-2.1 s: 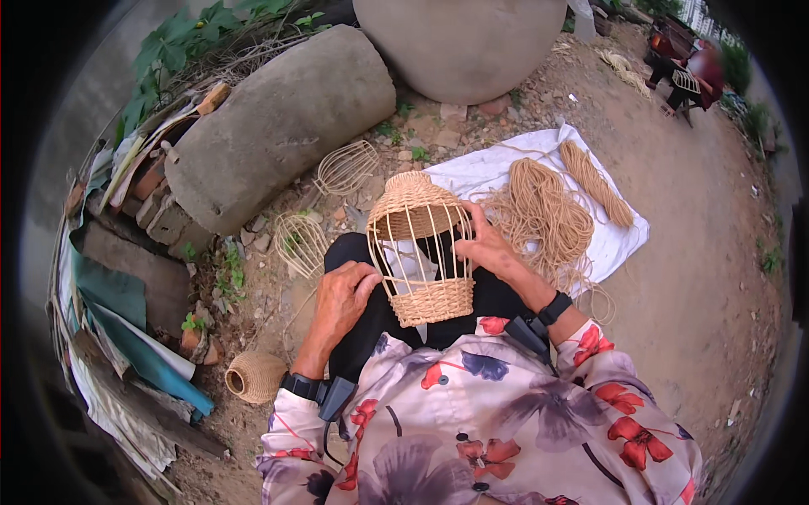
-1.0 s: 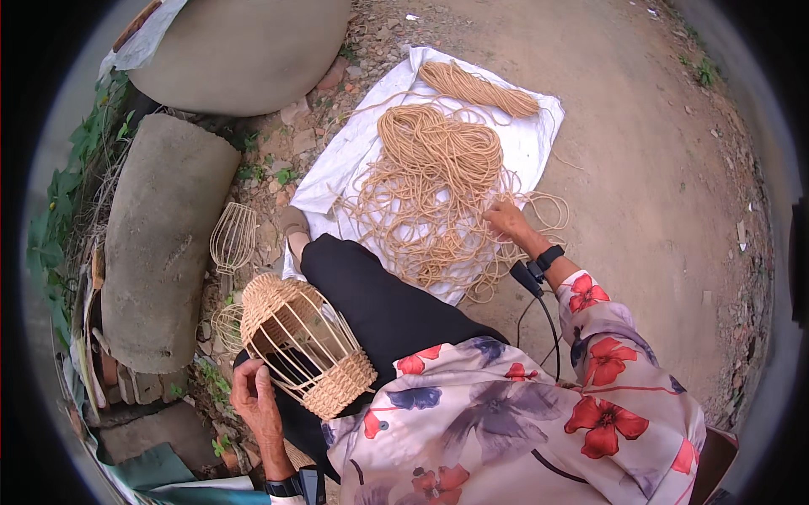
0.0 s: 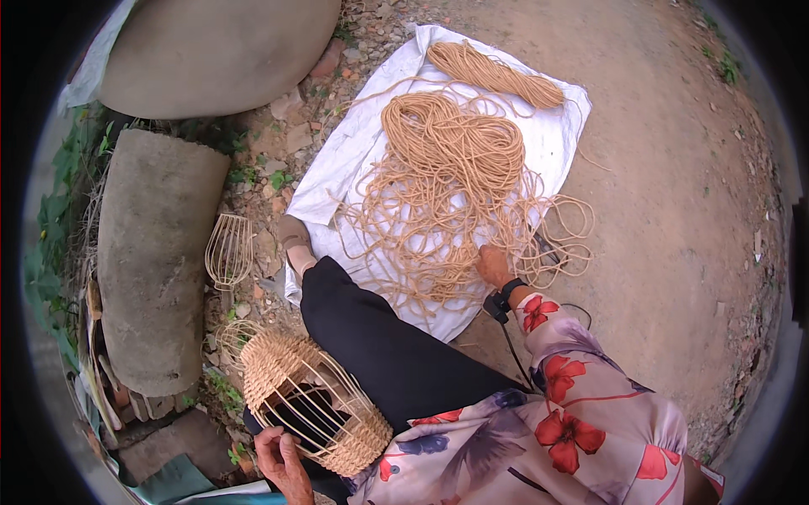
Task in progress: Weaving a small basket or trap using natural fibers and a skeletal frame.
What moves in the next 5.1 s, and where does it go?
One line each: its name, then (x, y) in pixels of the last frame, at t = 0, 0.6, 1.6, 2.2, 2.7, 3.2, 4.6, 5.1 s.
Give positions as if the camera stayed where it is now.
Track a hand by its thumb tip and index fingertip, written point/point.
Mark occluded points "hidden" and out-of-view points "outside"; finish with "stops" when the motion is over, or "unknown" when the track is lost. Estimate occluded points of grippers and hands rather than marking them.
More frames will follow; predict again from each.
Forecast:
partly woven basket frame: (313, 403) (313, 403) (313, 403) (313, 403) (313, 403) (313, 403) (333, 385) (323, 418)
long tan fiber cord: (475, 261) (362, 233) (249, 461) (264, 432) (281, 459) (254, 453) (298, 432) (317, 441)
left hand: (282, 435)/(274, 429) (174, 394)/(169, 387) (214, 482)/(222, 479) (218, 479)/(214, 466) (266, 493)/(239, 449) (247, 477)/(246, 459) (307, 462)/(307, 455) (323, 443)/(324, 439)
right hand: (477, 258)/(479, 250) (393, 246)/(381, 248) (314, 437)/(302, 421) (352, 328)/(346, 316) (299, 447)/(316, 425) (347, 307)/(382, 310) (340, 349)/(352, 353) (303, 381)/(306, 373)

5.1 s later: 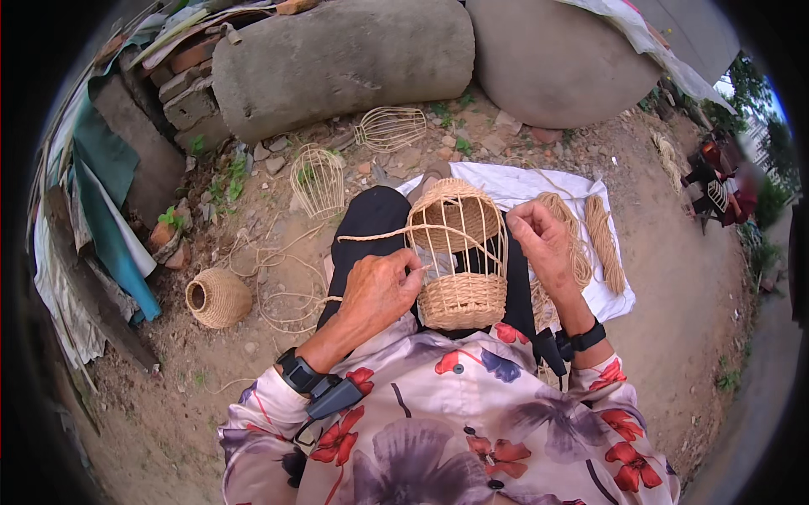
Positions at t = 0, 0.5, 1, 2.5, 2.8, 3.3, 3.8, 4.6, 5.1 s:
partly woven basket frame: (458, 256) (458, 252) (456, 256) (447, 268) (449, 266) (447, 264) (449, 233) (456, 234) (457, 234)
long tan fiber cord: (404, 268) (426, 266) (429, 249) (427, 239) (435, 227) (443, 250) (425, 264) (448, 265) (445, 270)
left hand: (415, 273)/(410, 274) (433, 271)/(436, 273) (420, 252)/(427, 242) (427, 256)/(425, 255) (427, 247)/(433, 243) (443, 258)/(451, 249) (421, 274)/(429, 265) (440, 270)/(437, 267) (438, 276)/(439, 272)
right hand: (510, 223)/(509, 223) (453, 270)/(457, 262) (450, 263)/(448, 255) (440, 249)/(441, 244) (458, 241)/(456, 225) (469, 245)/(470, 228) (470, 291)/(467, 251) (469, 272)/(471, 264) (465, 271)/(467, 268)

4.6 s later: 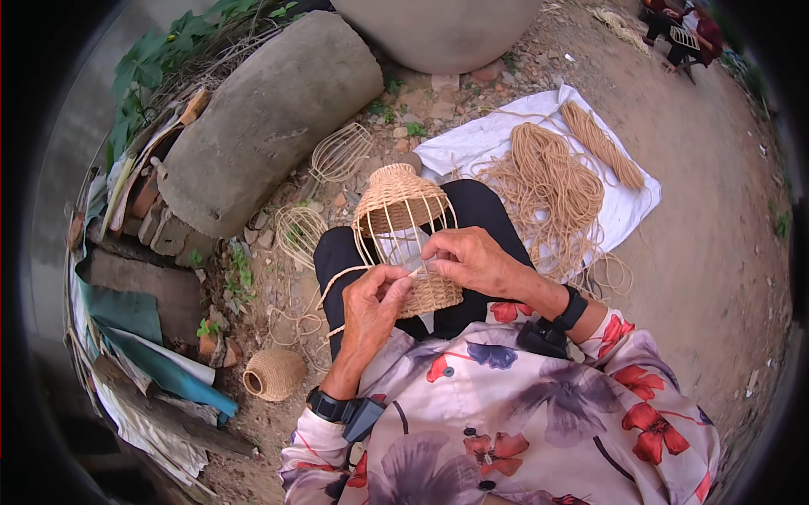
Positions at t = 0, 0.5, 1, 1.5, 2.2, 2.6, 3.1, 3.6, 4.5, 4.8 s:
long tan fiber cord: (412, 273) (414, 277) (415, 270) (417, 269) (388, 267) (386, 267) (382, 268) (373, 273) (386, 281) (376, 280)
left hand: (407, 281)/(407, 278) (408, 287)/(407, 284) (412, 282)/(414, 274) (413, 281)/(414, 276) (367, 286)/(368, 269) (386, 283)/(388, 274) (387, 301)/(393, 290) (387, 283)/(387, 270) (378, 287)/(381, 278) (361, 280)/(362, 268)
right hand: (434, 270)/(433, 261) (436, 267)/(438, 263) (444, 258)/(428, 242) (442, 267)/(415, 236) (443, 275)/(417, 247) (445, 275)/(418, 252) (427, 275)/(423, 271) stops

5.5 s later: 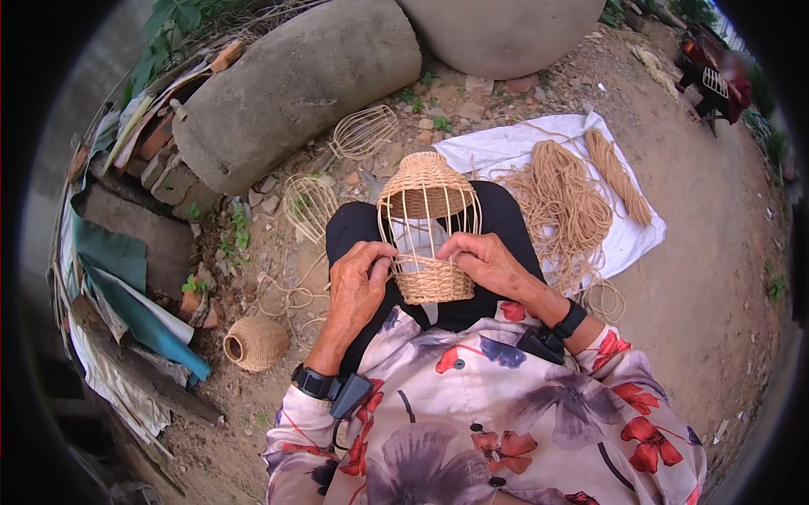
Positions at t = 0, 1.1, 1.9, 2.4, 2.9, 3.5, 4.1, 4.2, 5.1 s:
left hand: (388, 261)/(393, 254) (386, 270)/(390, 263) (408, 287)/(417, 270) (387, 259)/(396, 247) (371, 259)/(375, 248) (407, 272)/(408, 263) (403, 273)/(403, 270) (404, 272)/(404, 269) (414, 268)/(413, 264)
right hand: (461, 259)/(444, 259) (462, 260)/(444, 256) (460, 257)/(450, 250) (439, 237)/(432, 229) (459, 235)/(462, 232) (468, 262)/(465, 258) (469, 265)/(466, 261) (466, 266)/(463, 262) (433, 255)/(437, 244)

